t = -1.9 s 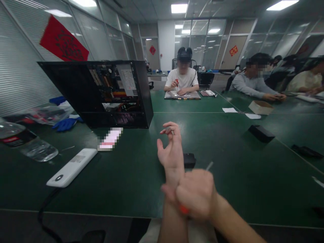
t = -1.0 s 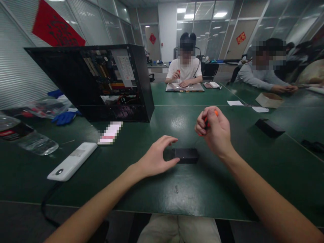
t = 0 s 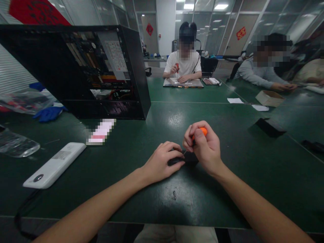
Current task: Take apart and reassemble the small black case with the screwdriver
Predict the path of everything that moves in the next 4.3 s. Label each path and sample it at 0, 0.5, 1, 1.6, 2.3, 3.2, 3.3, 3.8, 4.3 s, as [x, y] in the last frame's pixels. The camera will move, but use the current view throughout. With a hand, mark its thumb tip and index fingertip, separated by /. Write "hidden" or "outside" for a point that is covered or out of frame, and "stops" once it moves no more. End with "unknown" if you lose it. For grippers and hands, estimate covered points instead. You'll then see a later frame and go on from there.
orange and black screwdriver: [194, 139] [213, 124] [208, 141] [193, 145] [187, 147] [189, 144] [188, 146] [189, 144] [183, 144]
left hand: [183, 163]/[185, 159] [179, 163]/[182, 152] [178, 165]/[182, 155] [180, 166]/[183, 158] [125, 121]/[146, 126] [141, 127]/[133, 114] [137, 119]/[130, 108] [149, 116]/[143, 113] [158, 127]/[154, 122]
right hand: [197, 128]/[194, 134] [200, 127]/[213, 132] [205, 124]/[203, 130] [194, 137]/[195, 136] [182, 141]/[184, 139] [185, 139]/[182, 135] [186, 139]/[183, 135] [188, 138]/[182, 136] [181, 144]/[174, 143]

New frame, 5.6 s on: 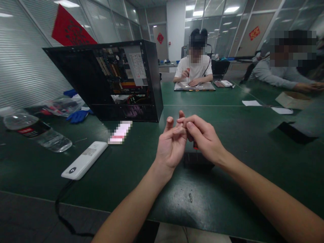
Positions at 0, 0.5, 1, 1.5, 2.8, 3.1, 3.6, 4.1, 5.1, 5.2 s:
orange and black screwdriver: [195, 144] [205, 146] [204, 147] [207, 151] [215, 138] [216, 137] [239, 120] [253, 121] [252, 113] [269, 109]
left hand: [181, 128]/[173, 120] [199, 153]/[202, 140] [196, 166]/[199, 155] [194, 165]/[197, 157] [203, 167]/[204, 152] [203, 167]/[205, 152] [204, 168]/[203, 155] stops
right hand: [183, 127]/[177, 126] [200, 138]/[202, 137] [201, 145]/[198, 148] [209, 156]/[203, 159] [215, 138]/[213, 139] [214, 137]/[213, 138] [235, 116]/[234, 115] [249, 116]/[249, 119] [247, 105]/[247, 109] [263, 92]/[265, 100]

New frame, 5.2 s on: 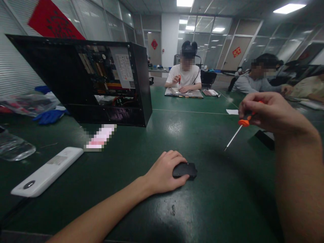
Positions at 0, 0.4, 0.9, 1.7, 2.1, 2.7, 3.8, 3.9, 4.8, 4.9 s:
orange and black screwdriver: [246, 120] [231, 132] [202, 144] [196, 147] [195, 148] [195, 145] [222, 150] [222, 154] [224, 157] [224, 161]
left hand: [187, 178]/[188, 166] [188, 180]/[190, 167] [189, 179]/[190, 165] [189, 180]/[190, 166] [189, 179]/[189, 166] [194, 183]/[190, 167] [195, 182]/[193, 167] stops
right hand: [240, 105]/[243, 111] [224, 122]/[227, 122] [200, 145]/[201, 144] [195, 147]/[187, 144] [197, 152]/[184, 147] [188, 151]/[187, 147] [221, 140]/[224, 139] [221, 144]/[223, 142] [221, 156]/[222, 154] [224, 162]/[223, 161]

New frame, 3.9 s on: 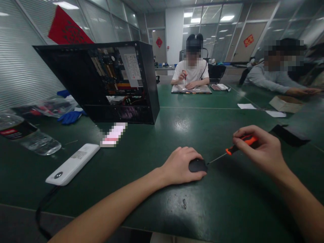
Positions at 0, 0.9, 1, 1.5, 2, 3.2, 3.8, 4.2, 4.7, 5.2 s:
orange and black screwdriver: [234, 148] [237, 152] [237, 156] [238, 164] [235, 153] [232, 154] [237, 166] [229, 162] [225, 166] [226, 166]
flat black cover plate: [196, 164] [196, 164] [196, 164] [195, 164] [196, 164] [193, 163] [192, 162] [193, 163] [192, 162] [189, 162]
left hand: [206, 176]/[204, 162] [206, 176]/[204, 161] [206, 176]/[204, 161] [205, 175]/[203, 161] [205, 176]/[203, 161] [203, 173]/[201, 159] [203, 172]/[200, 158] [203, 172]/[201, 158] [204, 175]/[202, 157] [180, 171]/[183, 156]
right hand: [233, 138]/[235, 137] [234, 151]/[234, 149] [237, 157]/[236, 157] [238, 166]/[237, 165] [230, 159]/[237, 158] [229, 158]/[237, 157] [236, 169]/[239, 165] [228, 167]/[229, 163] [221, 170]/[222, 168] [222, 171]/[223, 170]

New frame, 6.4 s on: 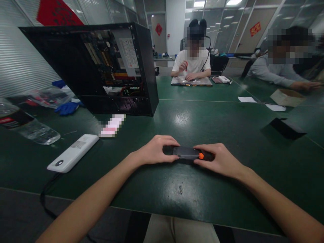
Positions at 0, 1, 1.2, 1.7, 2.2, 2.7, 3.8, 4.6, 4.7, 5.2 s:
orange and black screwdriver: [205, 156] [204, 156] [205, 157] [205, 156] [207, 156] [209, 143] [205, 149] [156, 142] stops
small black case with circuit board: [186, 155] [185, 155] [187, 154] [187, 153] [187, 152] [185, 156] [185, 155] [188, 157] [188, 157] [283, 135]
flat black cover plate: [186, 151] [186, 151] [188, 150] [188, 149] [188, 148] stops
left hand: [179, 158]/[182, 149] [177, 157]/[181, 148] [177, 156]/[181, 146] [177, 155]/[180, 146] [178, 153]/[180, 143] [179, 136]/[175, 147] [177, 161]/[179, 147] [155, 118]/[159, 132] [154, 117]/[157, 131] [158, 120]/[159, 132]
right hand: [196, 161]/[192, 149] [194, 161]/[193, 150] [194, 161]/[192, 150] [195, 159]/[193, 150] [197, 157]/[194, 146] [197, 142]/[197, 149] [195, 150]/[201, 150] [184, 167]/[185, 148] [186, 165]/[185, 150] [278, 142]/[285, 138]

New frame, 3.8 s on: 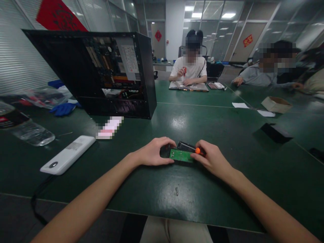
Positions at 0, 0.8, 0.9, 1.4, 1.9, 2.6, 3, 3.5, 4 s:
orange and black screwdriver: [200, 152] [154, 144] [154, 142] [156, 143] [155, 144] stops
small black case with circuit board: [181, 157] [184, 159] [185, 159] [271, 139] [308, 158] [313, 164] stops
flat black cover plate: [186, 146] [186, 146] [186, 146] [186, 146] [186, 146] [184, 149] [209, 137] [271, 147] [318, 154]
left hand: [174, 163]/[176, 149] [153, 121]/[156, 135] [153, 120]/[155, 133] [156, 123]/[157, 135] [156, 122]/[157, 135] [154, 121]/[160, 135] [153, 122]/[160, 136] [157, 124]/[163, 138] [159, 126]/[162, 138]
right hand: [191, 153]/[197, 153] [181, 170]/[181, 150] [182, 168]/[182, 153] [267, 145]/[274, 142] [294, 153]/[302, 144] [188, 151]/[191, 148] [212, 139]/[218, 142] unknown

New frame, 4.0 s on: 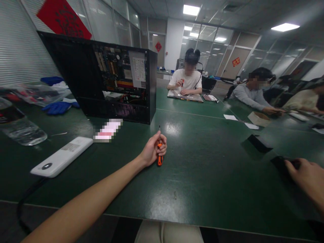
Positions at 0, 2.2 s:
flat black cover plate: [292, 163] [298, 166]
right hand: [283, 162]/[288, 165] [297, 169]/[297, 170]

